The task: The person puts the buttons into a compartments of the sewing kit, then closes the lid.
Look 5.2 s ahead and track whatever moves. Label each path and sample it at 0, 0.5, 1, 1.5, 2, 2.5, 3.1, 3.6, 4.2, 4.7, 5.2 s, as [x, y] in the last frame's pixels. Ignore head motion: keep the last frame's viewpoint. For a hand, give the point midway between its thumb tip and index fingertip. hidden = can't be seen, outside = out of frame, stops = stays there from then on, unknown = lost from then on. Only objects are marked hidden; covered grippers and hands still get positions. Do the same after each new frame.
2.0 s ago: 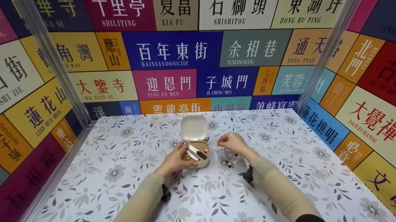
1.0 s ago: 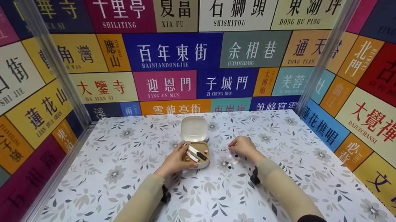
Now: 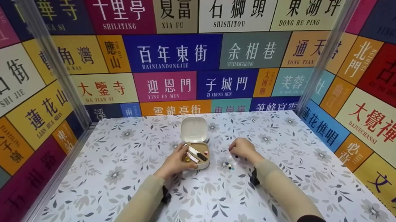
small red button: [230, 151] [231, 151] [233, 151] [233, 148] [233, 147] [233, 144] [232, 144] [231, 144] [229, 144] [227, 144] [223, 146]
right hand: [234, 148] [235, 148] [237, 149] [237, 144] [237, 143] [237, 141] [236, 139] [235, 139] [233, 140] [230, 140] [227, 141]

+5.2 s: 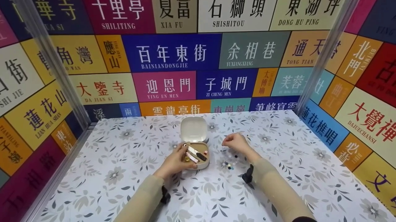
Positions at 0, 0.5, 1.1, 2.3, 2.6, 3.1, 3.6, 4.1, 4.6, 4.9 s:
small red button: [223, 146] [219, 145] [215, 146] [210, 147] [208, 146] [207, 147] hidden hidden hidden hidden
right hand: [227, 141] [223, 141] [220, 141] [213, 143] [212, 143] [211, 144] [208, 146] stops

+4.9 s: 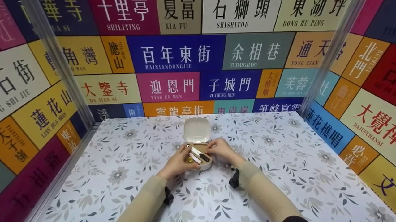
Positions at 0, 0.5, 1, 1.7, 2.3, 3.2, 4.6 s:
right hand: [210, 148] [212, 146] [222, 146] [235, 148] [241, 151] [243, 156] [244, 156]

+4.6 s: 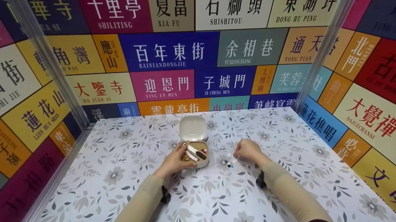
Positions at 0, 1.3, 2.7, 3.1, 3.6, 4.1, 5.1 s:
small black button: [235, 154] [233, 151] [230, 147] [228, 147] [225, 146] [223, 145] [219, 145]
right hand: [240, 152] [238, 148] [234, 144] [232, 143] [230, 142] [228, 141] [224, 142]

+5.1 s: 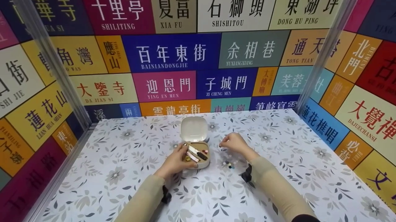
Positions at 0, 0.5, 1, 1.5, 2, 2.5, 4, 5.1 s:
small black button: [220, 146] [218, 146] [216, 146] [213, 146] [210, 146] [208, 146] hidden hidden
right hand: [225, 143] [223, 142] [221, 142] [217, 143] [214, 143] [212, 143] [210, 145] [210, 145]

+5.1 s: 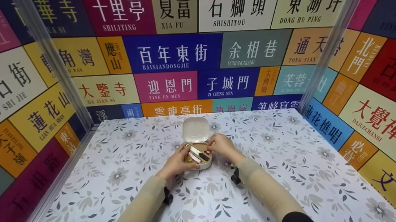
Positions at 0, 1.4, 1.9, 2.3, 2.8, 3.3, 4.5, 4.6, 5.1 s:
right hand: [212, 146] [225, 140] [235, 144] [241, 145] [244, 151] stops

